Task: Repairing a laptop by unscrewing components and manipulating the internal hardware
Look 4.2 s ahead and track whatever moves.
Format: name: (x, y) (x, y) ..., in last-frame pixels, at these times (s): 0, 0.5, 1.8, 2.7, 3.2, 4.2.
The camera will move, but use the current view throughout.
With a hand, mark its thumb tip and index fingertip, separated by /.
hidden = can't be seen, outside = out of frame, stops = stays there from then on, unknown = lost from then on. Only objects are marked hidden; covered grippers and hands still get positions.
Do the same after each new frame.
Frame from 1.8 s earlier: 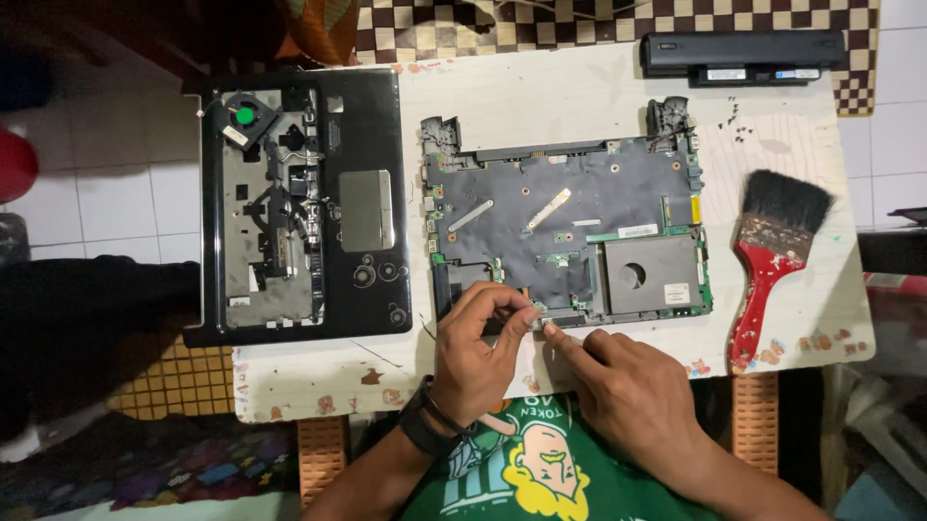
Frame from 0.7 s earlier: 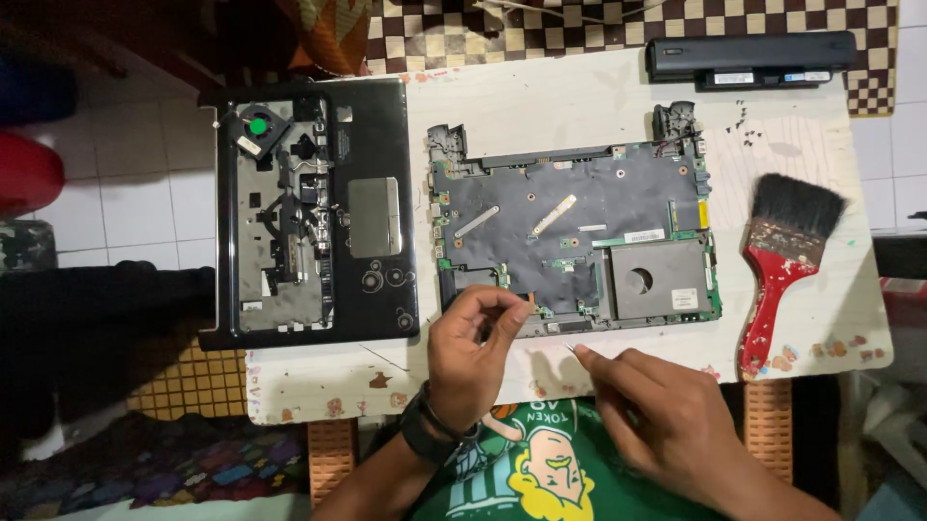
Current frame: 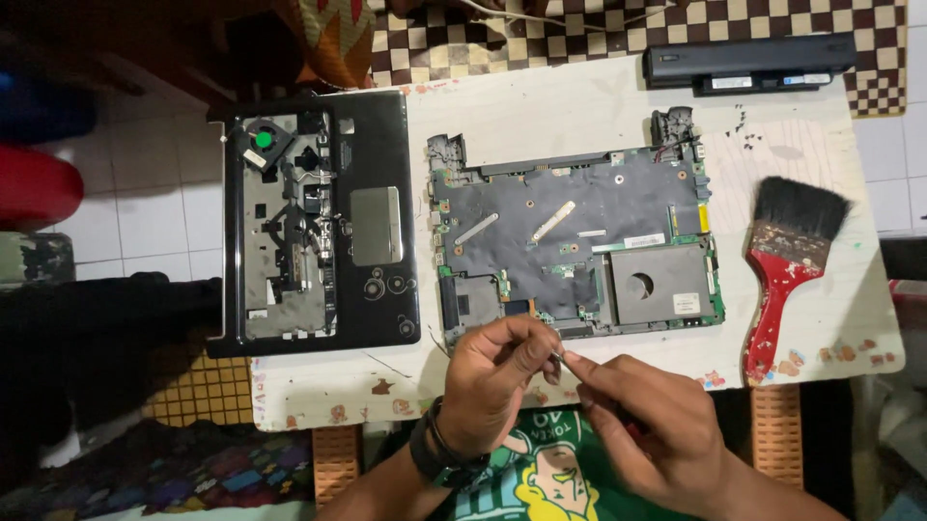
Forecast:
red-handled screwdriver: (603, 397) (610, 397) (613, 395) (639, 347) (595, 314) hidden
tiny black screw: (555, 357) (556, 355) (540, 347) (542, 317) hidden hidden
left hand: (548, 340)/(556, 346) (556, 341)/(557, 349) (535, 334)/(546, 341) (522, 343)/(514, 324) (512, 298)/(524, 279) (522, 337)/(551, 308)
right hand: (588, 402)/(572, 357) (592, 400)/(570, 356) (609, 424)/(589, 392) (637, 366)/(663, 327) (579, 325)/(582, 291) (571, 333)/(565, 315)

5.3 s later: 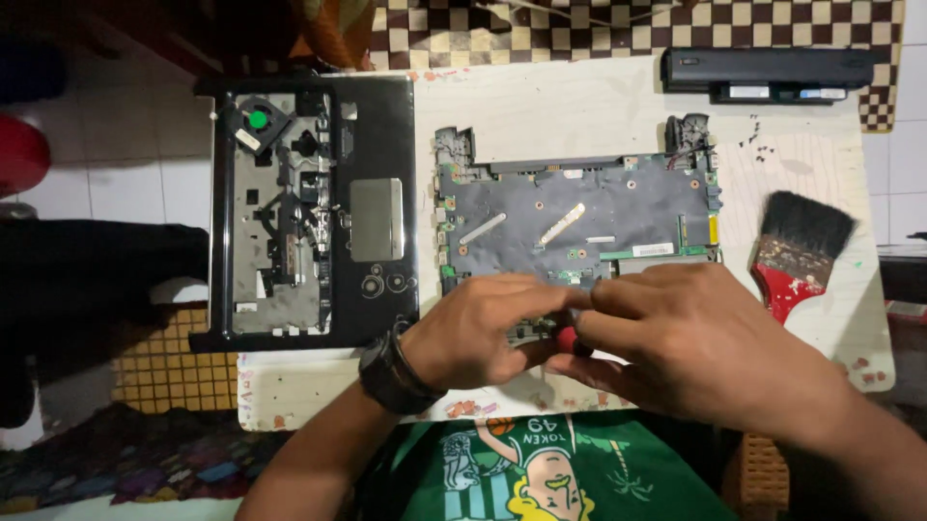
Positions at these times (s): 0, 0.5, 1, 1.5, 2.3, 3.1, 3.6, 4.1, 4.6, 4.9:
left hand: (563, 339)/(586, 301) (547, 345)/(582, 297) (559, 345)/(582, 297) (549, 347)/(569, 320) (509, 328)/(533, 299) (515, 327)/(513, 303) (524, 338)/(511, 311) stops
right hand: (552, 367)/(601, 347) (554, 362)/(594, 344) (570, 360)/(597, 342) (551, 379)/(561, 329) (582, 373)/(558, 328) (610, 357)/(567, 320) (610, 365)/(586, 344) (572, 364)/(597, 354) (565, 364)/(598, 354) (563, 365)/(597, 356)

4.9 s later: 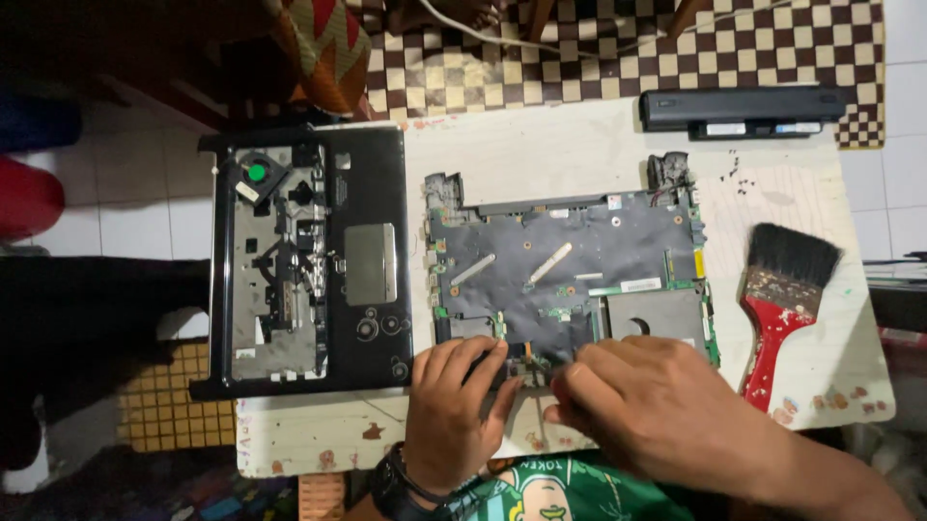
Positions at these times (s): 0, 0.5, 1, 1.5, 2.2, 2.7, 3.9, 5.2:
red-handled screwdriver: (559, 385) (552, 389) (551, 399) (873, 214) (846, 198) (848, 199) (649, 380) (614, 406)
tiny black screw: hidden hidden hidden hidden hidden (764, 182) (543, 367) (514, 368)
left hand: (519, 376)/(508, 349) (520, 374)/(508, 346) (521, 373)/(509, 345) (520, 380)/(508, 347) (517, 381)/(507, 346) (518, 380)/(506, 345) (541, 380)/(538, 365) (506, 373)/(521, 363)
right hand: (552, 407)/(585, 397) (550, 411)/(548, 387) (554, 399)/(553, 378) (916, 221)/(915, 203) (858, 193)/(869, 189) (863, 197)/(874, 190) (692, 407)/(680, 367) (648, 435)/(648, 402)

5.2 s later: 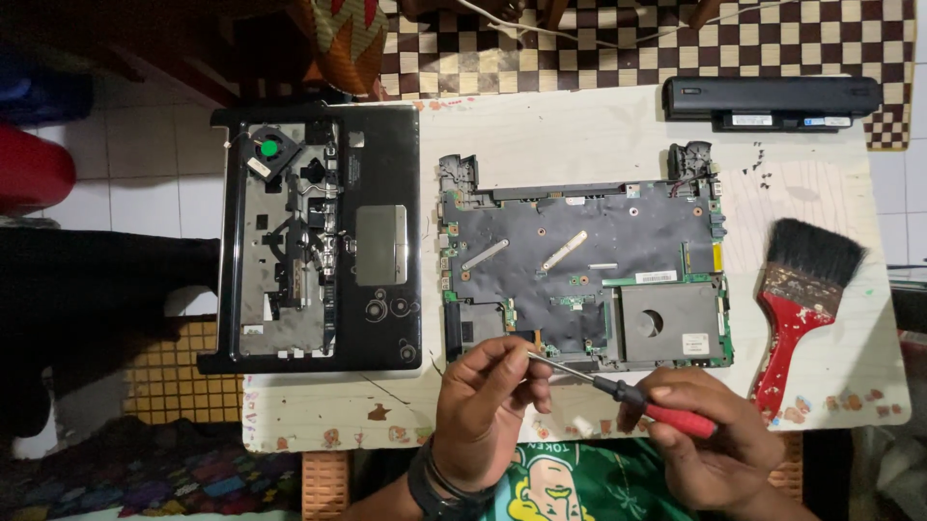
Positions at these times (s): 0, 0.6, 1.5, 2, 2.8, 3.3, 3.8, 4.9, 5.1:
red-handled screwdriver: (629, 395) (629, 410) (515, 161) (483, 163) (469, 166) (457, 167) stops
tiny black screw: (527, 353) (531, 363) (472, 189) hidden hidden hidden hidden hidden hidden
left hand: (519, 359)/(534, 350) (522, 367)/(537, 361) (526, 311)/(492, 244) (528, 308)/(491, 246) (489, 283)/(479, 259) (456, 186)/(460, 181) (452, 194)/(459, 165) (462, 188)/(468, 164) (463, 195)/(466, 145)
right hand: (663, 425)/(664, 392) (645, 438)/(650, 407) (522, 177)/(510, 135) (482, 182)/(468, 155) (457, 188)/(476, 169) (445, 192)/(477, 148) (456, 180)/(453, 157) (440, 166)/(475, 157) (440, 169)/(480, 153)

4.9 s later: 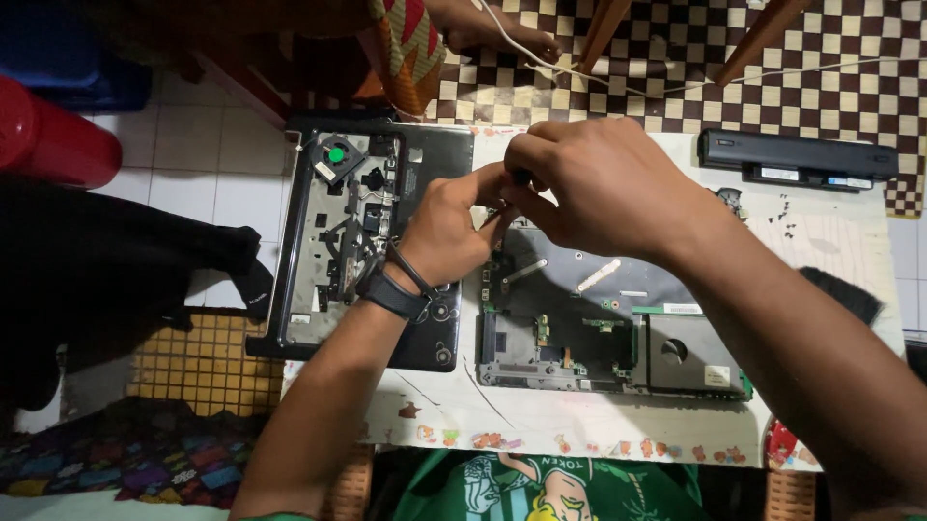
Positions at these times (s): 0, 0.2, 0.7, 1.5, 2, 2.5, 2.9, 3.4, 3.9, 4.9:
red-handled screwdriver: (517, 184) (517, 187) (512, 190) (512, 190) (517, 190) (518, 191) (517, 191) (517, 195) (513, 192) (690, 293)
left hand: (515, 210)/(524, 189) (515, 216)/(524, 173) (516, 208)/(509, 196) (521, 213)/(516, 194) (518, 211)/(517, 197) (522, 211)/(516, 195) (517, 212)/(518, 199) (515, 215)/(518, 202) (518, 211)/(515, 199) (538, 265)/(528, 227)
right hand: (504, 189)/(534, 184) (500, 191)/(537, 181) (512, 210)/(495, 209) (512, 201)/(502, 185) (511, 202)/(501, 190) (512, 201)/(505, 189) (516, 199)/(515, 194) (531, 217)/(487, 170) (517, 214)/(492, 185) (736, 300)/(738, 263)

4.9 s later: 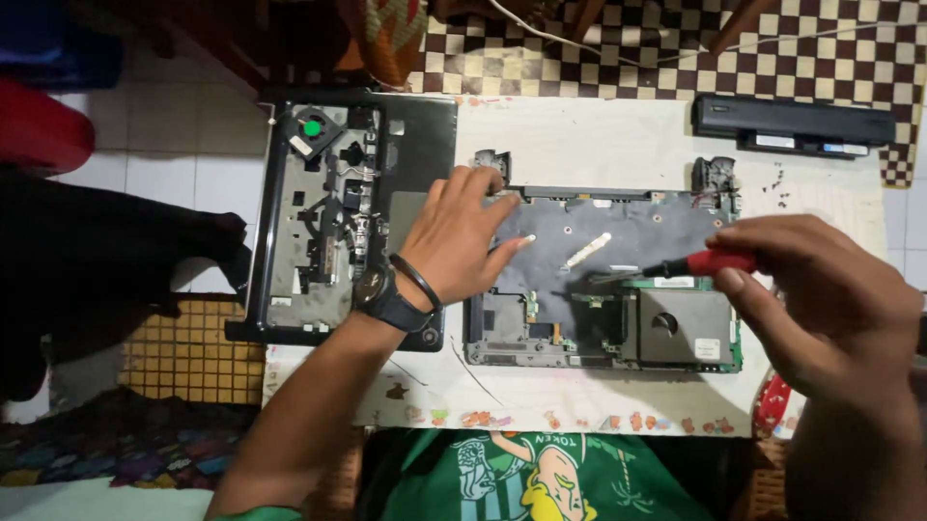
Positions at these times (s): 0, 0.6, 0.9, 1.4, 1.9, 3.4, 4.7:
red-handled screwdriver: (678, 266) (698, 297) (695, 297) (635, 314) (651, 312) (694, 302) (647, 311)
left hand: (524, 241)/(513, 203) (505, 301)/(515, 205) (500, 299)/(513, 212) (500, 297)/(514, 210) (501, 299)/(517, 208) (491, 303)/(514, 201) (492, 303)/(504, 214)
right hand: (725, 272)/(728, 234) (743, 304)/(752, 273) (740, 303)/(747, 272) (673, 324)/(673, 293) (693, 322)/(696, 290) (743, 313)/(750, 278) (680, 319)/(686, 290)

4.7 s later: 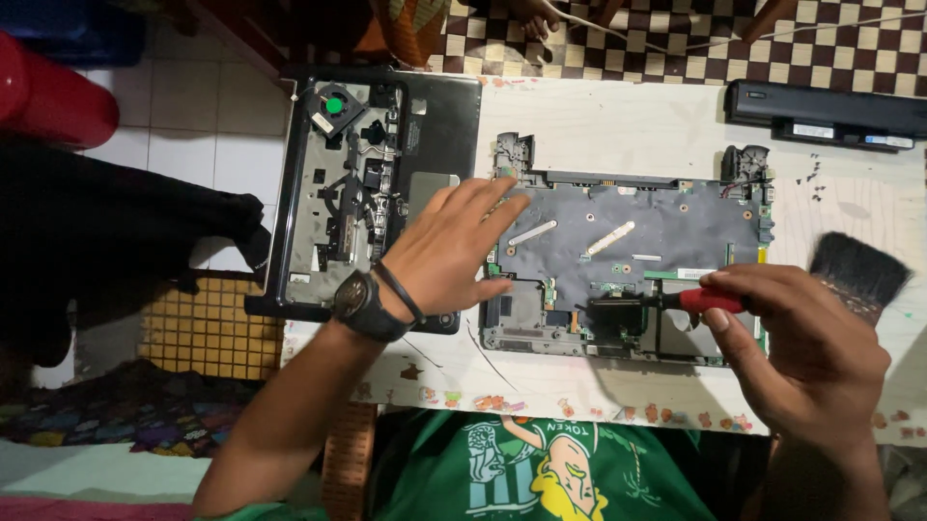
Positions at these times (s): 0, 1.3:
red-handled screwdriver: (672, 301) (698, 265)
left hand: (509, 288)/(526, 198) (506, 299)/(505, 269)
right hand: (706, 310)/(714, 280) (734, 262)/(742, 246)

